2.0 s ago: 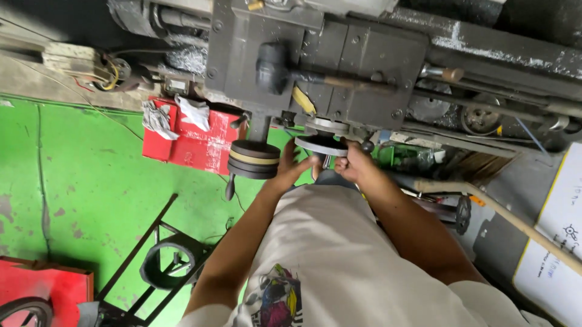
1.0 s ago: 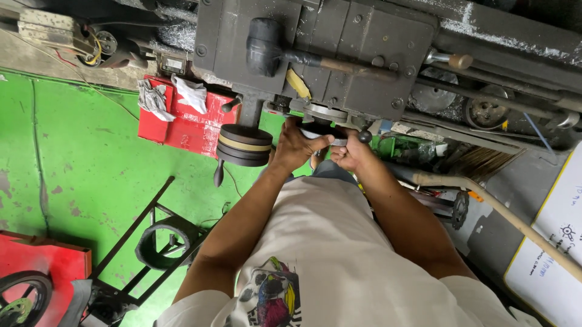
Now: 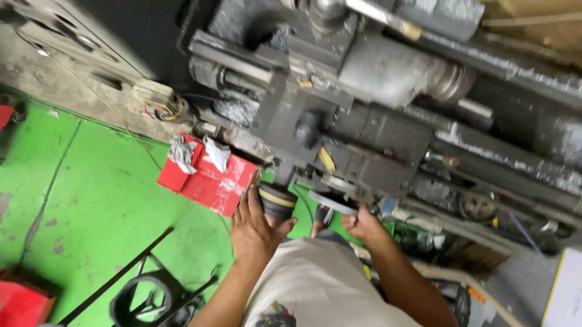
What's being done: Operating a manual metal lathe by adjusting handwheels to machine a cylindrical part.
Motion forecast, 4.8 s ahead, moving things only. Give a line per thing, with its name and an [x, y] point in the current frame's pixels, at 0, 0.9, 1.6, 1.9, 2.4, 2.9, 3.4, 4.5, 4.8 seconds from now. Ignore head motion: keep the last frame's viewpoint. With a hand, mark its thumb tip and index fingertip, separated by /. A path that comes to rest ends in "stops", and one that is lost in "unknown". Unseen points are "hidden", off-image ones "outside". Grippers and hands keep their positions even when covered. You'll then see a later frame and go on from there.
left hand: [295, 221]/[251, 185] [291, 212]/[250, 180] [291, 209]/[251, 170] [293, 207]/[251, 169] [292, 205]/[252, 169] [292, 202]/[252, 169] [292, 197]/[251, 167] [291, 194]/[251, 166] [289, 200]/[252, 166]

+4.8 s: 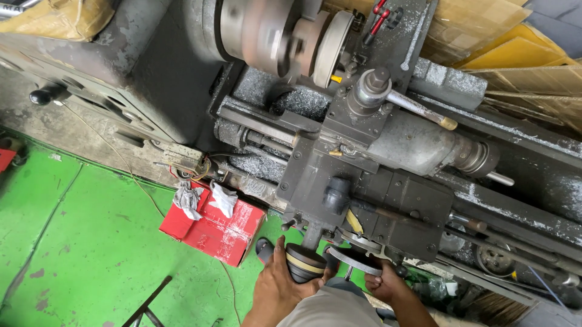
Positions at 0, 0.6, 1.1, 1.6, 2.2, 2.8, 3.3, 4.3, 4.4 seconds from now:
left hand: [325, 277]/[281, 236] [323, 279]/[281, 236] [328, 274]/[281, 236] [329, 273]/[281, 235] [326, 275]/[281, 235] [328, 272]/[280, 236] [275, 258]/[310, 258] [371, 269]/[342, 239] [383, 271]/[349, 245]

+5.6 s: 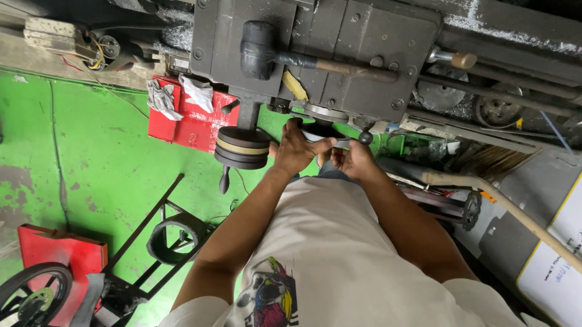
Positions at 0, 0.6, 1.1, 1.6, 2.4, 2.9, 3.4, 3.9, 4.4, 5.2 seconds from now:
left hand: [337, 141]/[299, 122] [334, 142]/[300, 122] [289, 120]/[290, 116] [334, 139]/[301, 121] [332, 142]/[299, 122] [331, 142]/[298, 122] [328, 141]/[296, 124] [330, 143]/[297, 120] [325, 176]/[295, 134] [184, 135]/[191, 132]
right hand: [348, 141]/[336, 147] [331, 147]/[329, 152] [349, 149]/[347, 155] [349, 139]/[347, 144] [350, 126]/[342, 134] [373, 154]/[362, 162] [345, 128]/[334, 137] [347, 124]/[333, 134] [340, 122]/[338, 137] [343, 129]/[344, 133]

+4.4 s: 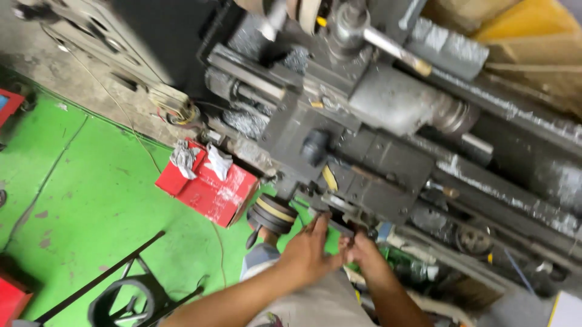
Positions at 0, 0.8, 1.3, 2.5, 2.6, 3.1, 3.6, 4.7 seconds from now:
left hand: [350, 251]/[328, 213] [238, 191]/[239, 190] [284, 220]/[260, 186] [297, 229]/[254, 182] [295, 226]/[256, 183] [293, 230]/[257, 183] [292, 226]/[256, 181] [288, 225]/[259, 181]

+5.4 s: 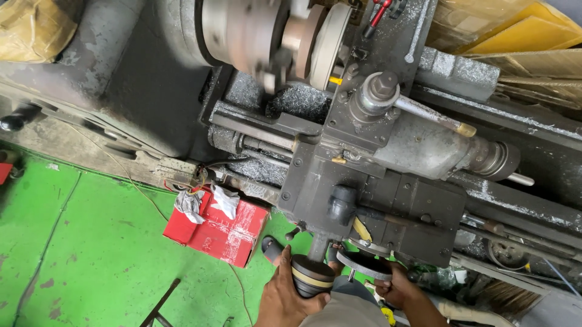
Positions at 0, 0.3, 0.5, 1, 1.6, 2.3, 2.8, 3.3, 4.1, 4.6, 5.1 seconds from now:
silver-rimmed carriage handwheel: [364, 264] [363, 264] [364, 264] [364, 264] [363, 265] [363, 262] [363, 261] [363, 262] [367, 270] [374, 273] [369, 270]
left hand: [325, 295]/[286, 245] [325, 295]/[288, 245] [326, 295]/[288, 245] [327, 295]/[287, 245] [327, 295]/[287, 245] [291, 279]/[302, 256] [282, 277]/[326, 270] [310, 297]/[295, 252] [395, 290]/[350, 261] [405, 295]/[352, 260] [391, 286]/[346, 258]

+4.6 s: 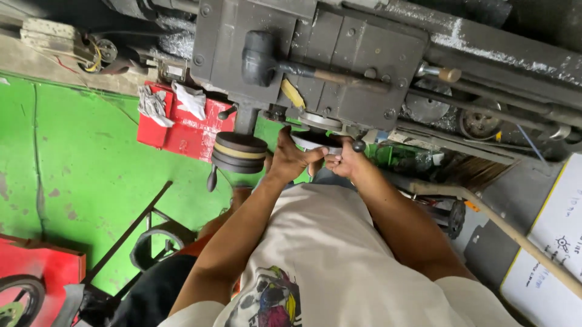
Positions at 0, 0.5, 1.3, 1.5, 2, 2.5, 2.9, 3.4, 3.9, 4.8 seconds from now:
dark cross-slide handwheel with tan band: [239, 153] [239, 153] [239, 153] [239, 153] [242, 154] [233, 152] [227, 150] [234, 148] [237, 149] [239, 150]
left hand: [332, 154]/[288, 128] [326, 150]/[286, 129] [327, 152]/[285, 129] [326, 174]/[291, 144] [263, 172]/[207, 131] [182, 141]/[171, 133] [245, 165]/[202, 133] [251, 160]/[199, 127] [252, 166]/[201, 127] [255, 167]/[206, 125]

